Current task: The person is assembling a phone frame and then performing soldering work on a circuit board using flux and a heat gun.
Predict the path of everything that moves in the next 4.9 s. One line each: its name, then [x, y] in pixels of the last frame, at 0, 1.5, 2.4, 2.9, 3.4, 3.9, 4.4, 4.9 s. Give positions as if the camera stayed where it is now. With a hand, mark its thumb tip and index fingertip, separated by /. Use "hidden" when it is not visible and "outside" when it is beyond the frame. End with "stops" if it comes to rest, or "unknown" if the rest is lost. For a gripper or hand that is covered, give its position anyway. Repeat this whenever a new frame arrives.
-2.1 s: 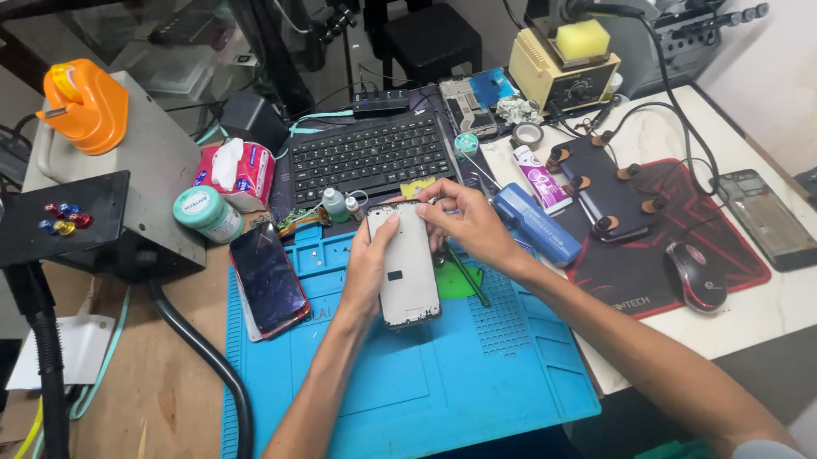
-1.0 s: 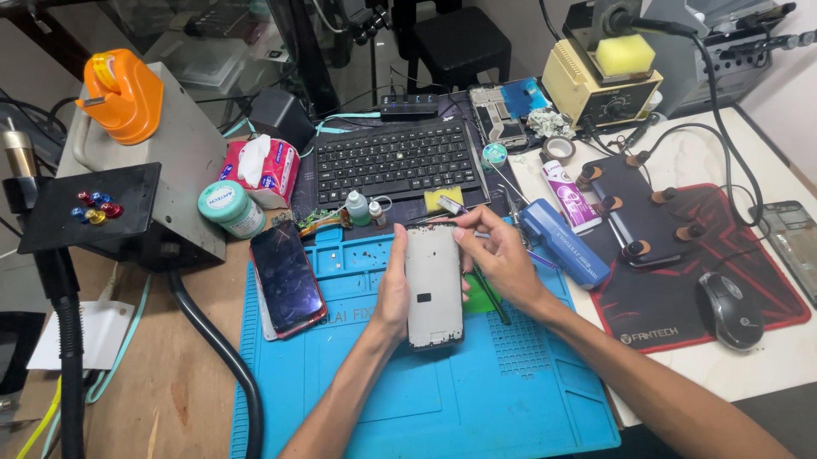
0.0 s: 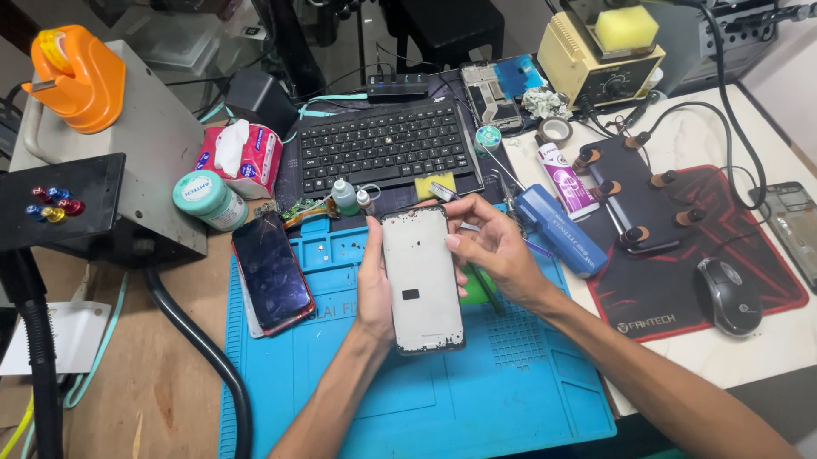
silver phone frame: [421, 279] [415, 279] [429, 218] [416, 219] [458, 272] [448, 279] [442, 311] [430, 307]
left hand: [370, 214]/[455, 224] [372, 217]/[434, 202] [405, 237]/[420, 228] [421, 241]/[418, 205] [455, 289]/[463, 273] [439, 287]/[447, 275] [433, 308]/[446, 295] [430, 303]/[440, 295]
right hand: [448, 240]/[439, 215] [468, 203]/[463, 228] [482, 189]/[487, 203] [465, 207]/[481, 217] [466, 200]/[463, 191] [464, 207]/[458, 205] [441, 238]/[462, 246] [447, 241]/[455, 245]

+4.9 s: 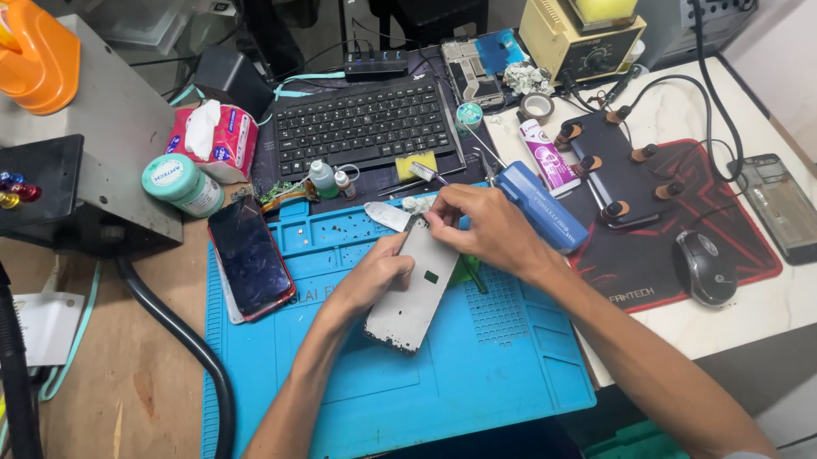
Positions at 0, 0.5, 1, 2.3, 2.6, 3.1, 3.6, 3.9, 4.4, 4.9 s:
silver phone frame: [412, 286] [415, 279] [395, 228] [228, 267] [243, 269] [327, 253] [601, 228] [710, 228] [734, 239] [755, 245]
red phone with cracked screen: [251, 258] [251, 258] [251, 258] [273, 292] [280, 309] [379, 290] hidden hidden hidden hidden
dark translucent phone back cover: [777, 207] [777, 207] [777, 207] [777, 207] [777, 207] [777, 207] [777, 207] [777, 207] [770, 160] [749, 101]
left hand: [412, 281]/[422, 273] [411, 280]/[428, 267] [386, 235]/[390, 210] [219, 267]/[201, 240] [224, 285]/[183, 255] [319, 276]/[278, 236] [584, 236]/[553, 194] [694, 236]/[656, 195] [723, 237]/[680, 197] [732, 238]/[699, 209]
right hand: [429, 218]/[437, 223] [430, 214]/[435, 217] [418, 211]/[414, 186] [249, 257]/[261, 220] [252, 270]/[268, 225] [342, 244]/[336, 209] [635, 226]/[625, 183] outside [758, 197]/[794, 163] [762, 116]/[777, 99]

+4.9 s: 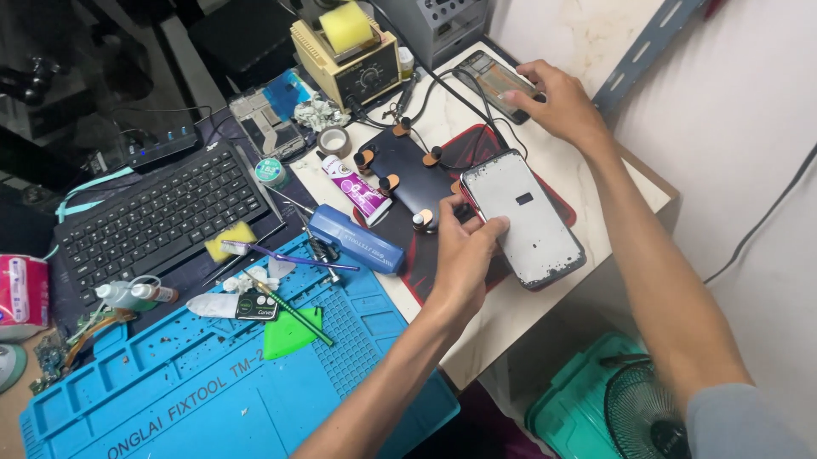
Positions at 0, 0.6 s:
silver phone frame: [522, 219] [577, 160]
left hand: [501, 222]/[477, 200] [565, 179]/[534, 161]
right hand: [507, 96]/[518, 75] [564, 216]/[599, 126]

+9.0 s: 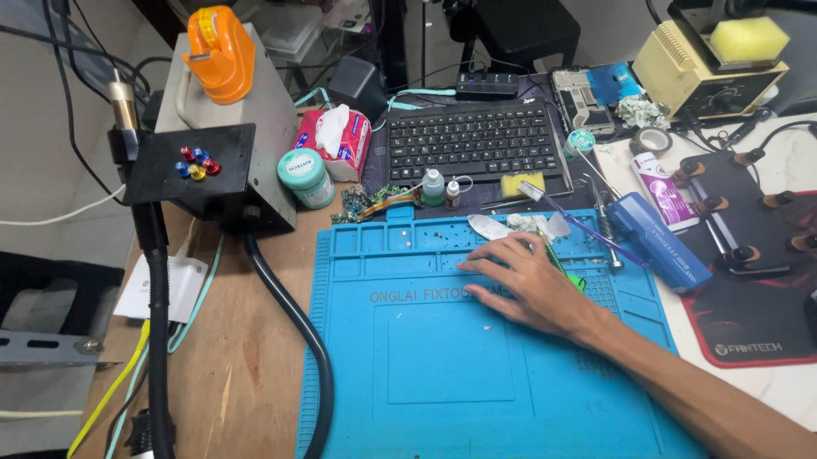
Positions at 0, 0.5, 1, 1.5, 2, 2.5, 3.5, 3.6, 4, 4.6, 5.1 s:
black plate with colored magnets: [192, 163] [192, 163] [192, 163] [192, 163] [192, 163] [185, 164] [319, 219] [372, 241] [456, 265] stops
right hand: [470, 291]/[463, 274] [470, 289]/[463, 273] [470, 281]/[462, 266] [462, 272]/[456, 264] [303, 224]/[290, 195] [205, 205]/[191, 124] [350, 272]/[345, 178] [383, 291]/[395, 206] [471, 274]/[483, 241] [468, 272]/[481, 250] [442, 244]/[445, 244]

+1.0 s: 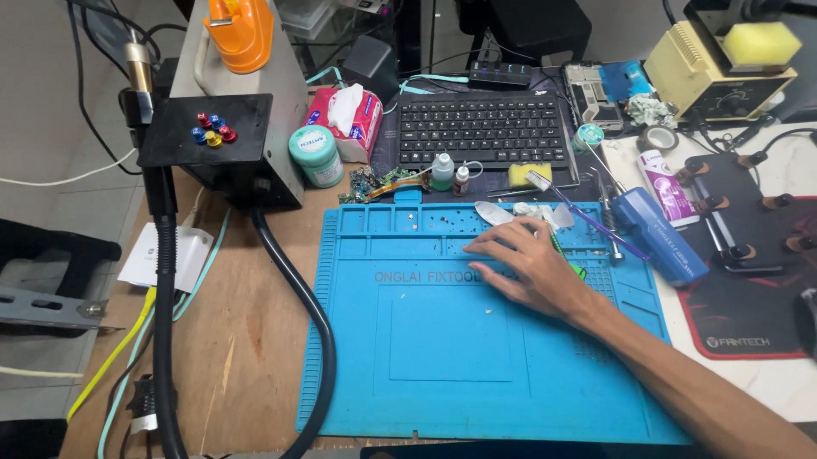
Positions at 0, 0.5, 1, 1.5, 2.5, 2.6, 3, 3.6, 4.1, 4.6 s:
black plate with colored magnets: [207, 130] [207, 130] [207, 130] [202, 132] [332, 196] [382, 221] [462, 251] stops
left hand: [255, 439]/[274, 446] [106, 319]/[180, 338] [207, 190]/[240, 196] [187, 173]/[187, 167] [314, 214]/[293, 202] [358, 226]/[343, 211] [435, 234]/[432, 216] [422, 217]/[419, 220] [368, 155]/[379, 155] [365, 181]/[380, 173]
right hand: [476, 267]/[468, 252] [469, 257]/[463, 249] [319, 198]/[308, 168] [223, 173]/[212, 91] [360, 249]/[361, 156] [392, 269]/[408, 187] [478, 259]/[490, 229] [475, 257]/[488, 237] [453, 227]/[455, 228] [458, 226]/[450, 205]

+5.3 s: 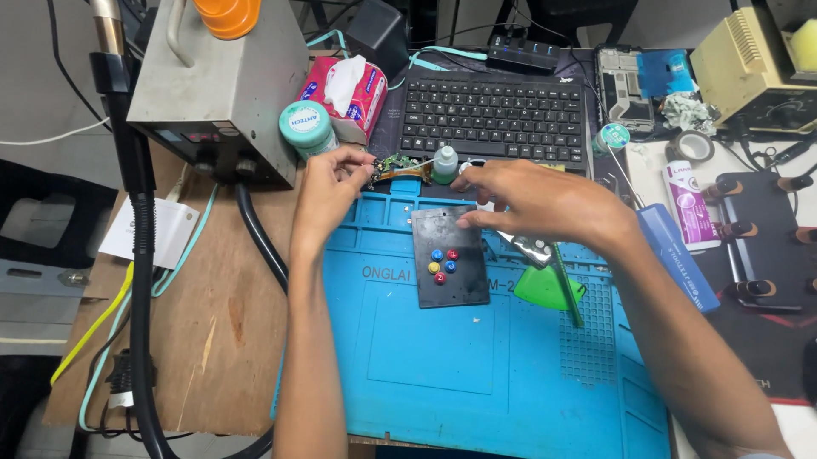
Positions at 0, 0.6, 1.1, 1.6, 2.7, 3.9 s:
small circuit board: [374, 168] [422, 181] [424, 181] [421, 182] [404, 211] [419, 174]
left hand: [372, 167]/[377, 159] [419, 186]/[421, 156] [421, 187]/[420, 159] [406, 165]/[413, 146] [360, 176]/[357, 160] [412, 168]/[413, 158]
right hand: [460, 221]/[458, 186] [445, 187]/[426, 160] [438, 191]/[421, 175] [435, 183]/[426, 169] [422, 210]/[412, 200] [429, 164]/[429, 154]

